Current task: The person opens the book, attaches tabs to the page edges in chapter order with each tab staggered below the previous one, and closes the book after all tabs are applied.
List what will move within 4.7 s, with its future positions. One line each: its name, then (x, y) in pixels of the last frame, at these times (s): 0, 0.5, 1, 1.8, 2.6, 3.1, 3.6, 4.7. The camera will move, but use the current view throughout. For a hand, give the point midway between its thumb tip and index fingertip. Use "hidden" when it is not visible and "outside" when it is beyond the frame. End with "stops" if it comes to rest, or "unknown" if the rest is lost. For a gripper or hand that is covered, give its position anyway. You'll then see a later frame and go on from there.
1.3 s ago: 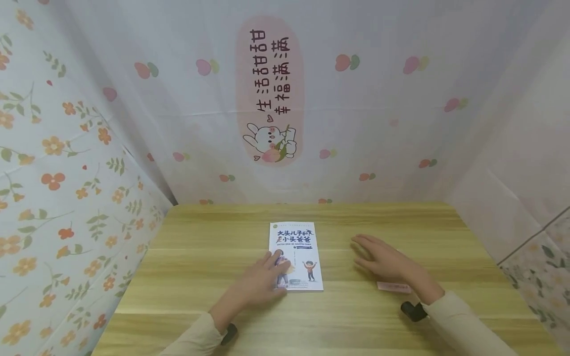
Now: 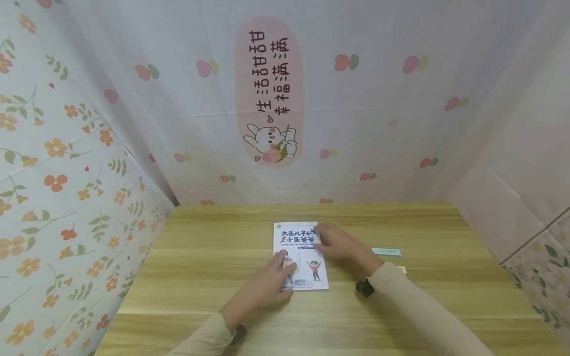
white illustrated children's book: (300, 256) (300, 256) (299, 256) (299, 256) (299, 255) (298, 253) (296, 254) (276, 256)
right hand: (317, 237) (313, 234) (313, 234) (314, 235) (310, 226) (300, 217) (291, 215) (270, 279)

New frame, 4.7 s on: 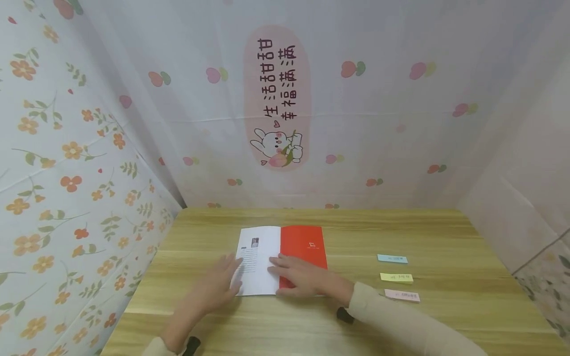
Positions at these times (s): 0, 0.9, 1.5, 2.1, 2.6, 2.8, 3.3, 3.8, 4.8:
left hand: (243, 272) (288, 276) (297, 278) (298, 277) (298, 277) (297, 277) (291, 278) (276, 278) (241, 274)
right hand: (274, 283) (314, 283) (321, 285) (328, 288) (328, 290) (328, 287) (330, 278) (316, 264) (284, 249)

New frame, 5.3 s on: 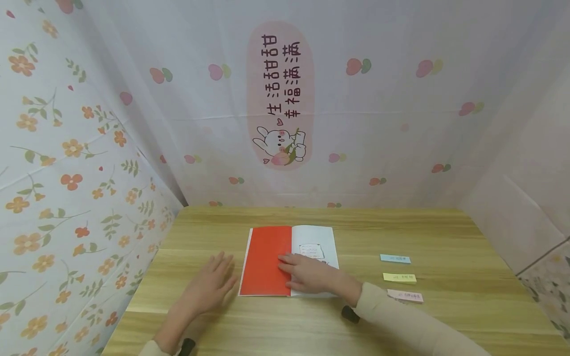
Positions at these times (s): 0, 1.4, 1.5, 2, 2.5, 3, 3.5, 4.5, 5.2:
left hand: (237, 269) (292, 277) (294, 277) unknown
right hand: (285, 277) (320, 287) (321, 287) (325, 288) (331, 284) (335, 281) (334, 276) (315, 253) (300, 245)

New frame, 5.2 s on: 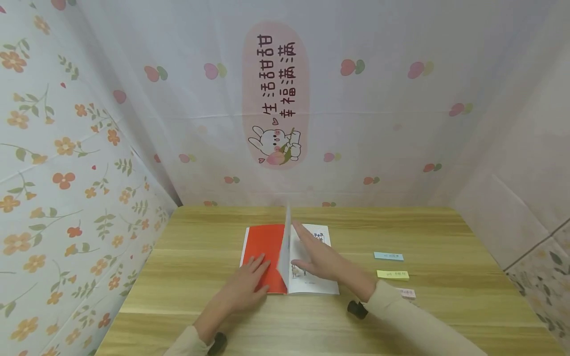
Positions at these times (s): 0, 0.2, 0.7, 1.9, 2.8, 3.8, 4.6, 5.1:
white illustrated children's book: (289, 258) (289, 259) (287, 259) (288, 259) (300, 259) stops
left hand: (271, 276) (267, 277) (250, 276) (282, 273) (296, 273) (279, 274) (247, 273) (230, 274)
right hand: (295, 244) (291, 256) (290, 276) (296, 281) (330, 285) (339, 268) (321, 237) (298, 240)

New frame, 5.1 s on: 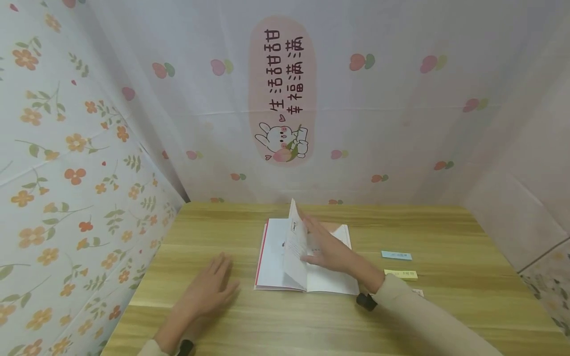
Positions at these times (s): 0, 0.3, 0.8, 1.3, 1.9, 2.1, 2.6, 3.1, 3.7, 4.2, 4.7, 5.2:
left hand: (236, 271) (235, 270) (262, 273) (289, 281) (290, 285) (289, 285) (288, 284) (288, 284) (284, 284) (277, 282) (263, 279) (253, 273)
right hand: (304, 238) (298, 266) (300, 282) (316, 285) (334, 285) (335, 285) (341, 282) (347, 275) (345, 258) (330, 244) (301, 236) (294, 260)

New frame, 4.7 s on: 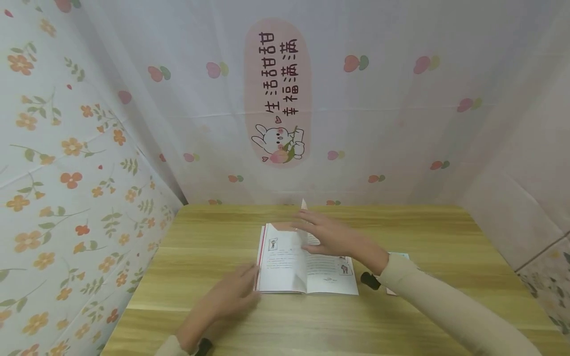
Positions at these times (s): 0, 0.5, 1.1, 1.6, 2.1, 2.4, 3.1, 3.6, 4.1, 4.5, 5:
left hand: (261, 280) (250, 274) (275, 280) (281, 283) stops
right hand: (298, 237) (292, 261) (301, 279) (316, 285) (333, 286) (337, 285) (345, 282) (348, 279) (345, 267) (341, 250) (327, 241)

